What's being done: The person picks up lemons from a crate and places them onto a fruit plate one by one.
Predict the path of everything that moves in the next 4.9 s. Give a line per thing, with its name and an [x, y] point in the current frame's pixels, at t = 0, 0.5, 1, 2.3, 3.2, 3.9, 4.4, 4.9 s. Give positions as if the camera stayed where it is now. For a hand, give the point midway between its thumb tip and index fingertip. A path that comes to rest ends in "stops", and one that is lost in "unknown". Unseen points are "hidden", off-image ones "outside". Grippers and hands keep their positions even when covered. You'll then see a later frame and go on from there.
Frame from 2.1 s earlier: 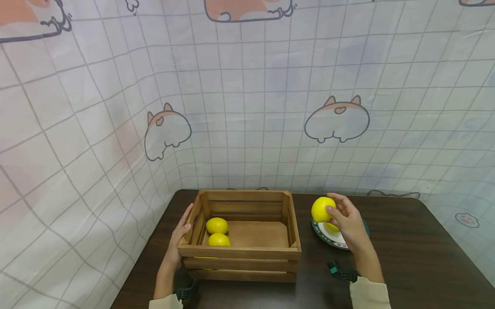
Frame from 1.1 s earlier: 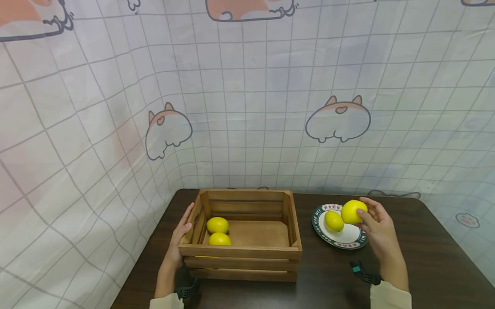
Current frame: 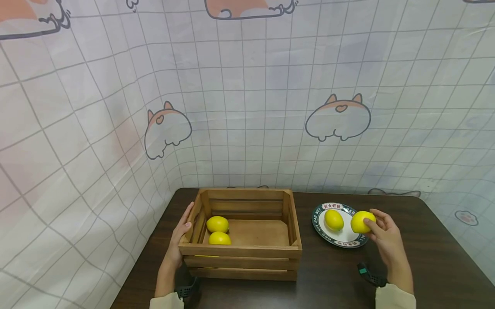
yellow lemon: [363, 222] [359, 226] [355, 226] stops
right hand: [360, 211] [355, 215] [353, 215] [347, 216] [347, 217] [347, 217] [351, 211] [329, 201]

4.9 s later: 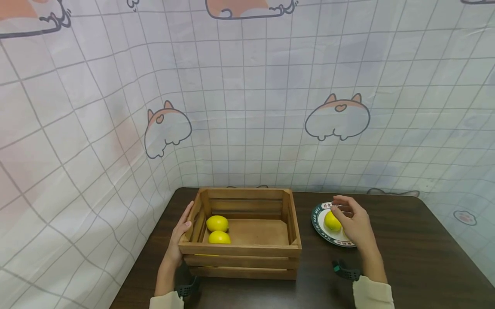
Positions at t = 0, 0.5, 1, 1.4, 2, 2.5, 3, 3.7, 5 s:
right hand: [328, 200] [302, 200] [284, 204] [265, 203] [236, 205] [226, 204] [224, 211] [221, 216] [215, 218]

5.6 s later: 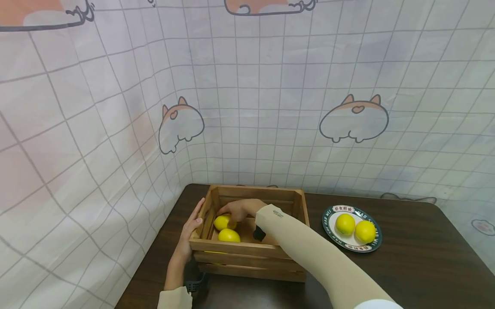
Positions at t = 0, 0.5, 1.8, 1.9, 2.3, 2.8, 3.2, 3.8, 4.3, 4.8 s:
yellow lemon: [225, 223] [226, 223] [229, 212] [230, 211] [239, 205] [254, 199] [270, 194] [304, 195] [322, 202] [328, 208]
right hand: [223, 218] [223, 218] [227, 209] [229, 207] [236, 202] [251, 195] [267, 191] [300, 190] [319, 197] [326, 203]

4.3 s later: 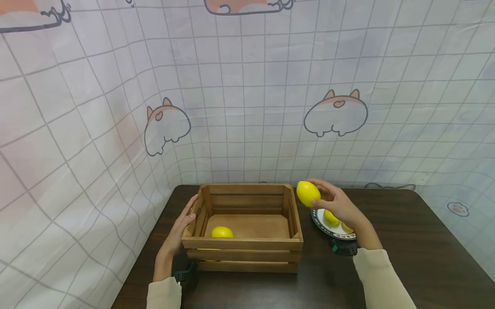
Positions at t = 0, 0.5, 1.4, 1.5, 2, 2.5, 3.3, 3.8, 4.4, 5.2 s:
yellow lemon: [309, 194] [315, 200] [320, 200] [321, 200] [323, 204] [322, 212] [305, 219] [307, 224] [315, 216] [320, 216]
right hand: [306, 190] [313, 195] [317, 196] [318, 196] [319, 200] [318, 208] [320, 214] [301, 217] [308, 213] [314, 210]

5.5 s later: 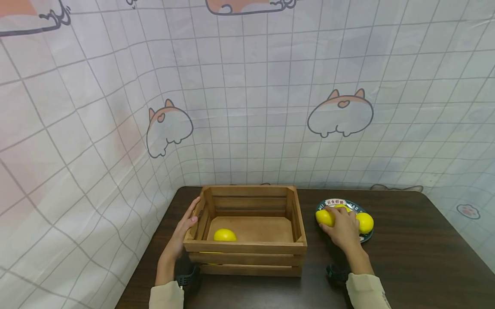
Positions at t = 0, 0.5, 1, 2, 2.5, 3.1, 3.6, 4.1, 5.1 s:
right hand: [320, 213] [322, 210] [321, 205] [302, 201] [289, 206] [256, 202] [233, 194] [225, 206] [220, 221]

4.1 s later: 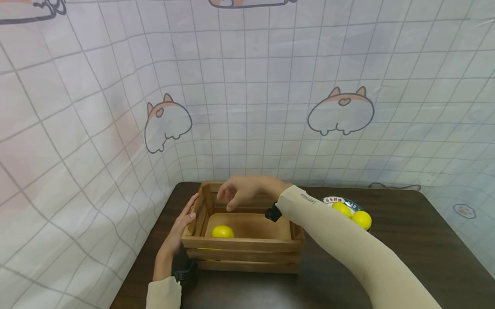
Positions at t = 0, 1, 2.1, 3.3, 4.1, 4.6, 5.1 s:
yellow lemon: [223, 233] [223, 233] [222, 233] [220, 228] [221, 213] [222, 202] [231, 197]
right hand: [223, 203] [218, 218] [220, 230] [218, 225] [219, 210] [221, 201] [230, 194]

